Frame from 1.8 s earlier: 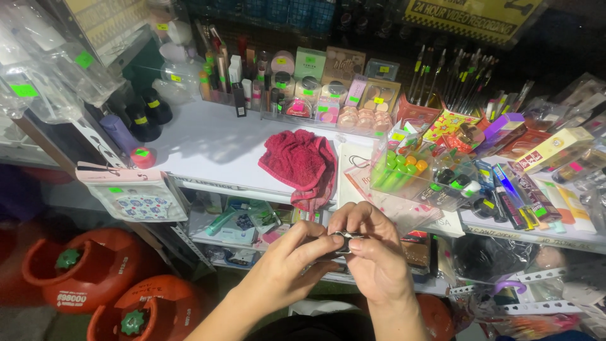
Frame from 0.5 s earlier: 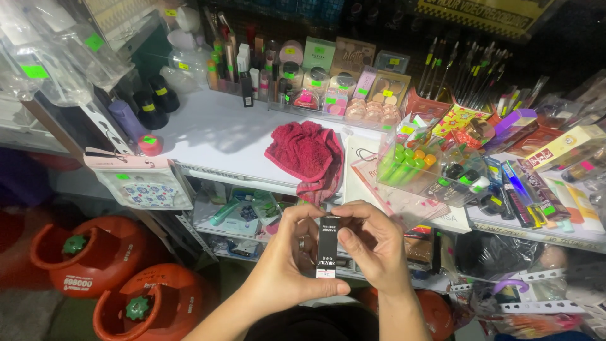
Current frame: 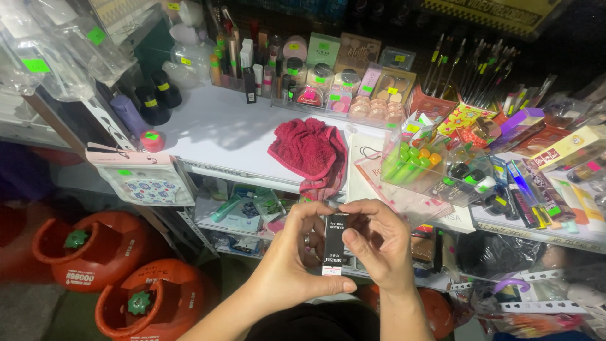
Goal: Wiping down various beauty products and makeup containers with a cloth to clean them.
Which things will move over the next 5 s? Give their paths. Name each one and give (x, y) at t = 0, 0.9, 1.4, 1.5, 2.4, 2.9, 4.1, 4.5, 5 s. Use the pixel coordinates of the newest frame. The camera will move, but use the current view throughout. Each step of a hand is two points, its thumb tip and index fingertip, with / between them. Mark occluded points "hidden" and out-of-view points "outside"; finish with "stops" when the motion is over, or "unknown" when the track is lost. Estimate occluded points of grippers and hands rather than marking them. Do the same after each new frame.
black lipstick box: (333, 244) (344, 232) (324, 210) (324, 209) (319, 200) (315, 201) (319, 212) (325, 232) (304, 196)
left hand: (350, 289)/(329, 211) (345, 279)/(322, 207) (310, 216)/(291, 178) (317, 221)/(301, 178) (314, 212)/(304, 179) (320, 221)/(294, 178) (326, 231)/(314, 199) (332, 244)/(319, 228) (304, 205)/(278, 169)
right hand: (345, 236)/(343, 210) (368, 218)/(369, 203) (335, 245)/(347, 246) (331, 245)/(343, 245) (339, 239)/(335, 225) (347, 232)/(349, 220) (330, 235)/(323, 230) (343, 215)/(326, 211) (329, 234)/(333, 221)

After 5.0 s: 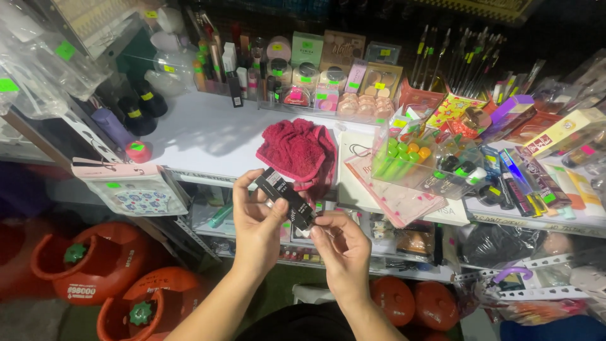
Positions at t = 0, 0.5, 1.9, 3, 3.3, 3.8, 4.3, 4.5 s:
black lipstick box: (286, 198) (289, 203) (274, 222) (284, 237) (285, 237) (280, 218) (279, 224) (274, 223)
red lipstick in dark tube: hidden hidden (331, 230) (320, 234) (324, 232) (329, 226) (305, 235) (300, 234)
dark lipstick cap: hidden hidden (303, 215) (311, 228) (314, 228) (344, 208) (301, 213) (296, 212)
left hand: (287, 207)/(259, 172) (295, 215)/(262, 178) (304, 227)/(300, 206) (325, 250)/(321, 214) (326, 249)/(320, 217) (309, 224)/(308, 201) (306, 224)/(313, 212) (303, 223)/(309, 211)
right hand: (313, 234)/(317, 221) (309, 242)/(323, 221) (317, 240)/(331, 222) (342, 232)/(329, 221) (344, 227)/(332, 220) (329, 226)/(320, 216) (308, 234)/(299, 218) (308, 233)/(302, 239)

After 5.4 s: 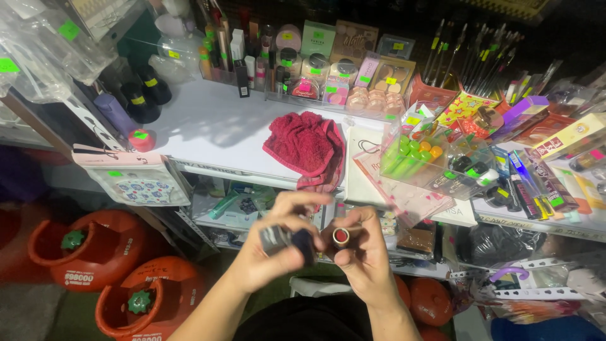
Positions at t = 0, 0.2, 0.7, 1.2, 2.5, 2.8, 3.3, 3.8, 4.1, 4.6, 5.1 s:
black lipstick box: (275, 240) (298, 271) (288, 260) (271, 253) (283, 231) (288, 232) (305, 244) (289, 221) (290, 211) (285, 209) (290, 212)
red lipstick in dark tube: (341, 237) (343, 242) (330, 236) (328, 259) (327, 244) (317, 252) (325, 275) (346, 260) (330, 273) (315, 274) (319, 261)
dark lipstick cap: (304, 245) (326, 275) (318, 262) (298, 272) (296, 214) (308, 219) (328, 241) (345, 228) (326, 242) (306, 246) (309, 243)
left hand: (302, 259)/(319, 245) (327, 297)/(336, 279) (322, 288)/(331, 268) (290, 287)/(314, 278) (292, 220)/(307, 204) (310, 228)/(316, 213) (324, 252)/(330, 236) (262, 182)/(296, 186) (261, 187)/(284, 177) (258, 190)/(273, 176) (268, 190)/(288, 177)
right hand: (338, 254)/(344, 223) (347, 256)/(349, 225) (342, 250)/(343, 233) (349, 248)/(335, 247) (321, 259)/(343, 249) (304, 278)/(329, 244) (303, 294)/(349, 233) (331, 289)/(364, 227) (318, 303)/(331, 245) (306, 301)/(312, 251) (311, 283)/(323, 252)

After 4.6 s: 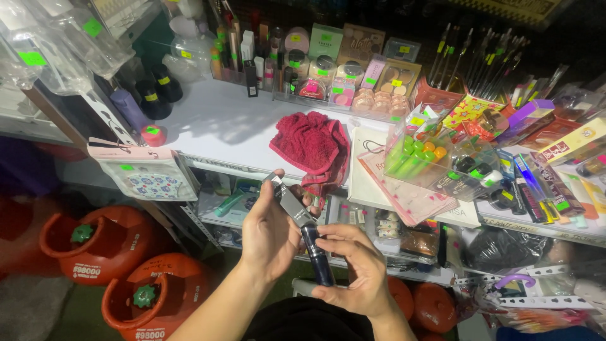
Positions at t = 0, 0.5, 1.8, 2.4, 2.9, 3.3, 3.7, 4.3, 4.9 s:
black lipstick box: (292, 203) (297, 205) (324, 208) (316, 207) (326, 221) (331, 224) (323, 222) (279, 207) (209, 137)
red cloth: (312, 146) (312, 146) (312, 146) (312, 146) (312, 146) (312, 146) (312, 146) (312, 146) (299, 137)
left hand: (267, 184)/(282, 171) (277, 183)/(296, 172) (334, 240)/(302, 166) (322, 239)/(310, 178) (328, 253)/(322, 188) (337, 262)/(330, 192) (329, 259)/(324, 194) (293, 234)/(255, 169) (238, 156)/(182, 115)
right hand: (310, 290)/(317, 244) (316, 276)/(328, 245) (341, 238)/(353, 229) (335, 246)/(335, 232) (337, 249)/(347, 242) (342, 255)/(349, 241) (335, 256)/(341, 245) (320, 190)/(316, 178) (286, 156)/(288, 127)

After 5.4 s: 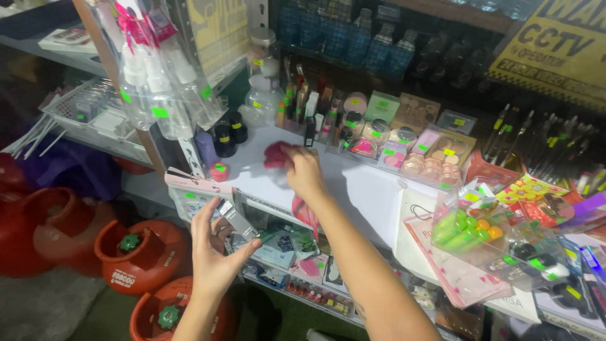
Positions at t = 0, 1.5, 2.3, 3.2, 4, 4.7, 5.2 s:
black lipstick box: (238, 221) (298, 125) (297, 127) (290, 129) (295, 138) (283, 133) (285, 152)
red cloth: (287, 167) (339, 209) (340, 210) (336, 208) (338, 212) (337, 213) (350, 186)
left hand: (257, 244)/(221, 199) (298, 134)/(291, 113) (298, 139)/(296, 117) (296, 130)/(280, 119) (294, 124)/(276, 119) (287, 122)/(278, 113) (287, 152)/(272, 130)
right hand: (289, 164)/(280, 149) (340, 228)/(330, 207) (341, 225)/(332, 208) (339, 226)/(329, 208) (341, 232)/(329, 210) (339, 232)/(329, 209) (343, 192)/(348, 181)

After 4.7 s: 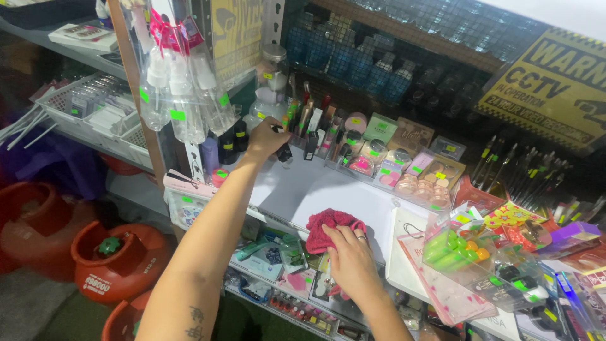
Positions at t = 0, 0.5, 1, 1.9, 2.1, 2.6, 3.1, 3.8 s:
black lipstick box: (282, 148) (284, 166) (284, 173) stops
red cloth: (331, 230) (344, 205) (353, 219) stops
left hand: (288, 137)/(279, 128) (287, 167)/(274, 144) (287, 180)/(272, 154) stops
right hand: (333, 250)/(325, 226) (338, 211)/(342, 199) (346, 156)/(346, 162) (349, 126)/(338, 115) (351, 128)/(340, 111) (330, 136)/(332, 136) (343, 120)/(346, 119) (339, 132)/(348, 125)

